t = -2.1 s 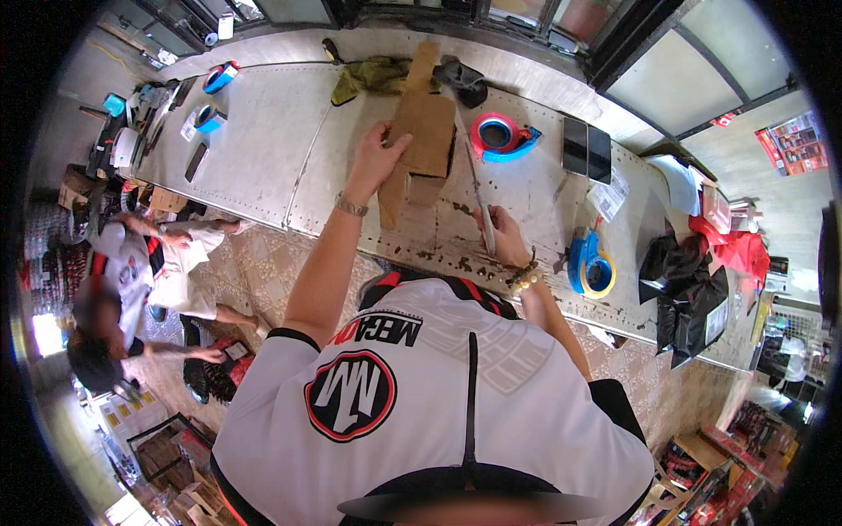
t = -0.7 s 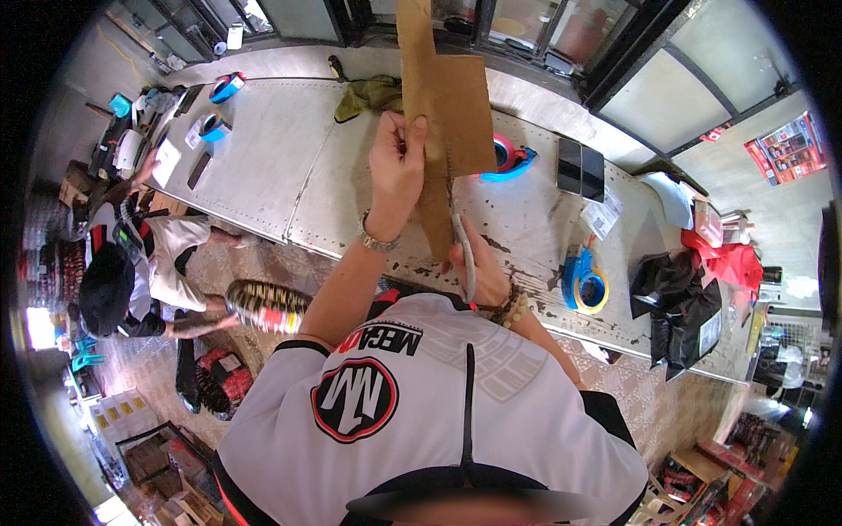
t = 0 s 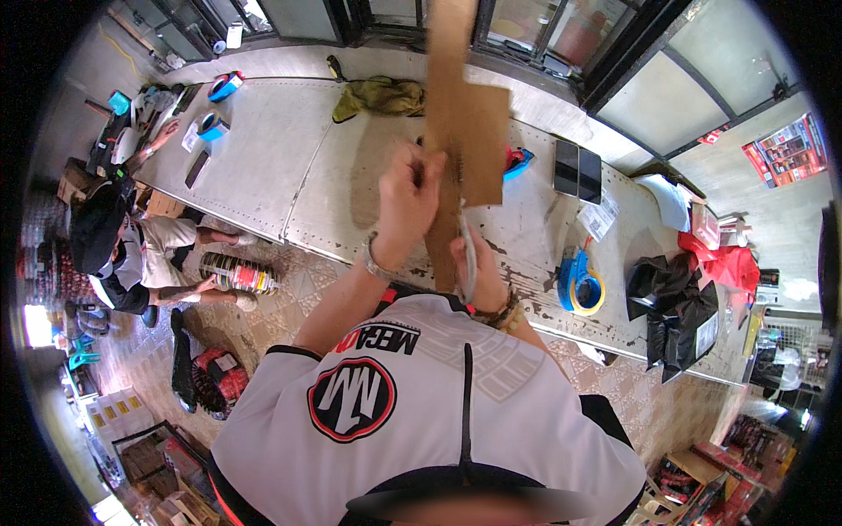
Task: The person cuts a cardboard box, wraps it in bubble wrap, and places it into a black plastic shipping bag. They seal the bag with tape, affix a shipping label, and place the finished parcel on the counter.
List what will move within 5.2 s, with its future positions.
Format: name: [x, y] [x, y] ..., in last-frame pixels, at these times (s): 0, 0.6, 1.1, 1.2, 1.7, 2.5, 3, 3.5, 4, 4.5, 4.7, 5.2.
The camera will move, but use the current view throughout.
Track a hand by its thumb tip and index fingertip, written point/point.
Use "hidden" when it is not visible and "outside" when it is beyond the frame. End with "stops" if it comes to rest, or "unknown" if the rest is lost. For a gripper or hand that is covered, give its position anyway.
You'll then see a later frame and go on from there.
long brown cardboard sheet: [457, 138] [449, 138] [399, 132] [420, 146] [442, 160] [500, 154] [587, 198] [566, 115] [617, 378] hidden hidden hidden
small cardboard rectangle: hidden hidden hidden hidden hidden hidden hidden [529, 287] [532, 270] [532, 270] [532, 270] [537, 251]
metal scissors: [466, 234] [466, 208] [478, 227] [493, 224] [516, 224] [520, 268] [518, 266] stops
left hand: [438, 152]/[420, 165] [440, 161]/[426, 169] [397, 123]/[395, 127] [417, 152]/[412, 149] [436, 178]/[440, 159] [495, 169]/[491, 155] [580, 206]/[580, 204] [590, 104]/[581, 101] [629, 268]/[629, 234] [506, 251]/[509, 224] [508, 260]/[507, 239] [528, 264]/[522, 242]
right hand: [443, 237]/[447, 241] [448, 213]/[452, 229] [481, 256]/[470, 255] [500, 262]/[488, 253] [515, 247]/[526, 251] [513, 270]/[528, 267] [584, 253]/[565, 241] [555, 293]/[546, 298] [580, 369]/[581, 372] [610, 360]/[606, 360] [607, 359]/[611, 358] [534, 265]/[548, 257]

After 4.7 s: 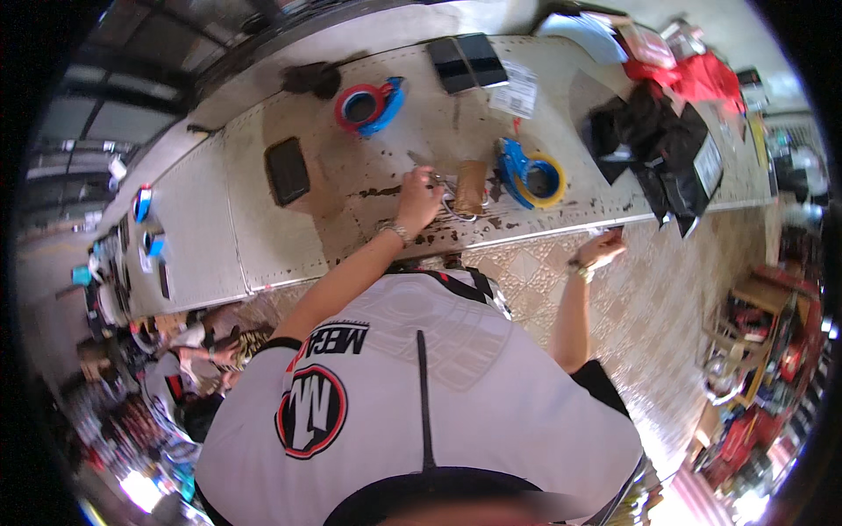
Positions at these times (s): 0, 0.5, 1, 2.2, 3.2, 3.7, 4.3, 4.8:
small cardboard rectangle: [470, 187] [464, 165] [290, 159] [286, 167] [323, 171] [370, 199] [411, 231] [282, 166]
metal scissors: [451, 196] [451, 196] hidden [437, 187] [393, 184] [439, 211] [472, 216] [463, 184]
left hand: [443, 190]/[430, 170] [463, 184]/[446, 164] [291, 185]/[279, 171] [294, 175]/[265, 162] [315, 158]/[309, 145] [374, 185]/[353, 158] [416, 215]/[397, 187] [283, 158]/[266, 153]
right hand: [610, 234]/[614, 231] [469, 181]/[480, 165] [311, 154]/[316, 137] [446, 197]/[456, 177] [398, 208]/[415, 190] [444, 235]/[465, 223] [476, 239]/[481, 232] [470, 203]/[485, 188]

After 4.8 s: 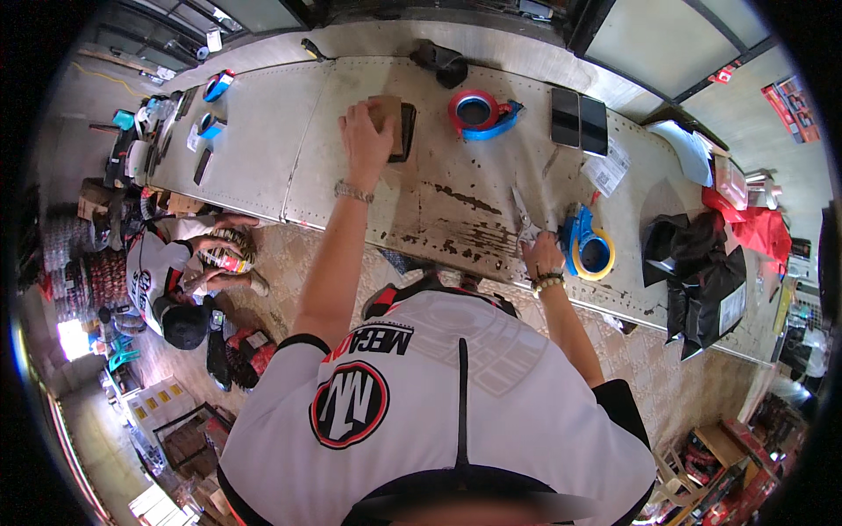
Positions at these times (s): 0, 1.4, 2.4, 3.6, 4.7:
small cardboard rectangle: [385, 125] [399, 133] [355, 146] [397, 145] [378, 136]
metal scissors: [528, 225] [499, 212] stops
small printed cardboard box: [397, 141] [397, 141] [354, 154] [393, 151] [374, 141]
blue tape dispenser with yellowish roll: [588, 247] [595, 233] [422, 213] [483, 140] [455, 214]
left hand: [390, 118]/[377, 105] [398, 165]/[407, 131] [389, 194]/[416, 187] [412, 169]/[406, 123] [421, 160]/[440, 173]
right hand: [522, 243]/[541, 236] [586, 236]/[603, 248] [460, 247]/[476, 192] [498, 147]/[516, 147] [471, 253]/[496, 217]

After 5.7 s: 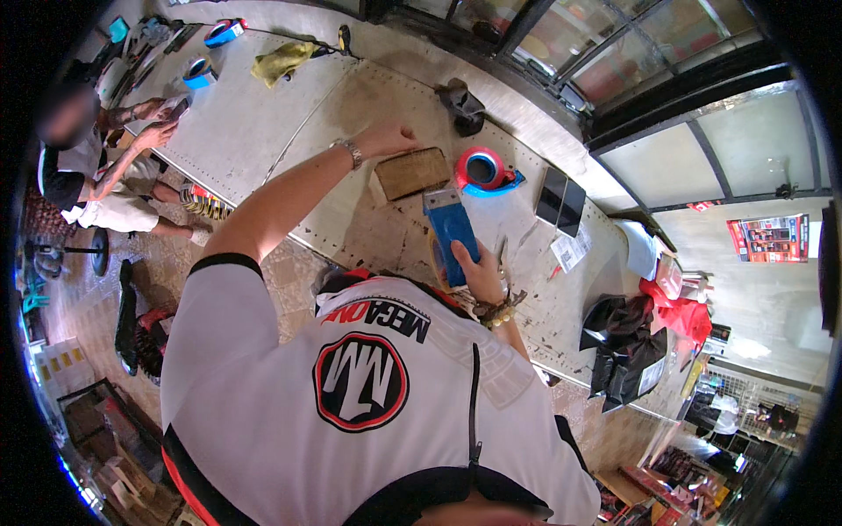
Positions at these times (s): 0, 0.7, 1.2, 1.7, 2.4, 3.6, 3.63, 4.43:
small cardboard rectangle: [412, 172] [420, 169] [411, 165] [414, 169] [414, 169] [420, 151] [420, 148] hidden
small printed cardboard box: [408, 178] [418, 174] [409, 169] [411, 174] [411, 174] [413, 155] [412, 152] [340, 200]
blue tape dispenser with yellowish roll: [451, 237] [456, 256] [437, 246] [451, 289] [428, 241] [543, 294] [545, 296] [549, 312]
left hand: [408, 152]/[404, 136] [406, 198]/[442, 143] [441, 180]/[445, 140] [438, 221]/[447, 233] [386, 154]/[383, 120] [421, 175]/[427, 131] [422, 171]/[423, 127] [301, 211]/[296, 210]
right hand: [454, 244]/[452, 243] [457, 253]/[468, 265] [422, 247]/[450, 250] [452, 319]/[472, 300] [432, 246]/[428, 251] [519, 288]/[540, 297] [521, 292]/[542, 300] [400, 185]/[423, 160]

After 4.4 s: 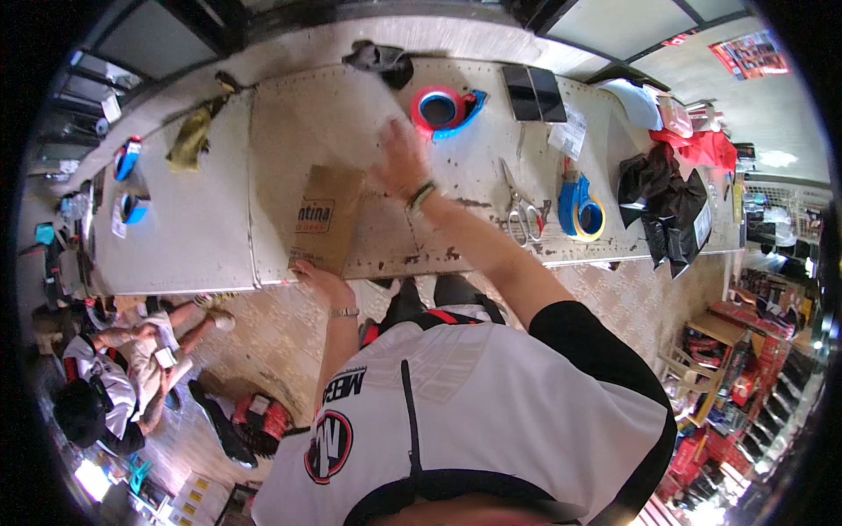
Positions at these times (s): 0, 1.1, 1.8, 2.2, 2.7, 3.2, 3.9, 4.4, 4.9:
small printed cardboard box: [326, 220] [345, 199] [353, 182] [528, 228] [458, 203] [302, 155] stops
black bubble wrap sheet: hidden [388, 285] [356, 355] [377, 173] [363, 169] [371, 173] [371, 173] [371, 173] [368, 186]
left hand: [299, 256]/[296, 254] [364, 286]/[360, 285] [289, 412]/[292, 389] [255, 110]/[280, 86] [374, 196]/[357, 168] [281, 213]/[275, 200] [282, 183]/[252, 176] [292, 124]/[250, 121] [475, 246]/[458, 241]
right hand: [371, 172]/[376, 135] [442, 304]/[441, 296] [364, 213]/[375, 194] [507, 242]/[520, 223] [465, 260]/[469, 229] [309, 177]/[332, 161] [433, 220]/[448, 197] [514, 245]/[528, 217] [525, 224]/[526, 207]

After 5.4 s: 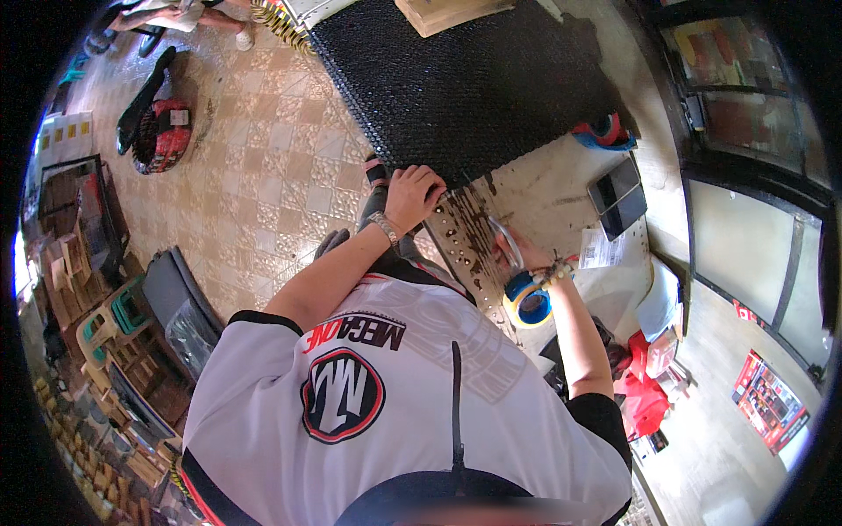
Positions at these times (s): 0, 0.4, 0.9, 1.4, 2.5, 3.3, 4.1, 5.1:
metal scissors: [495, 226] [492, 217] [494, 215] [477, 183] [469, 167] [349, 18] [551, 221] [551, 221]
small printed cardboard box: [450, 11] [450, 11] [450, 11] [450, 11] [450, 11] [450, 11] [459, 11] [451, 39]
black bubble wrap sheet: [454, 85] [462, 81] [465, 83] [460, 78] [462, 76] [461, 76] [495, 79] [466, 73]
left hand: [442, 189]/[440, 187] [442, 188]/[441, 186] [442, 189]/[441, 186] [444, 188]/[442, 185] [463, 214]/[471, 180] [461, 217]/[475, 183] outside [359, 120]/[388, 111]
right hand: [496, 233]/[493, 245] [493, 219]/[494, 238] [494, 218]/[495, 233] [481, 187]/[488, 213] [478, 169]/[488, 204] [350, 31]/[377, 42] [525, 145]/[547, 163] [446, 74]/[472, 22]

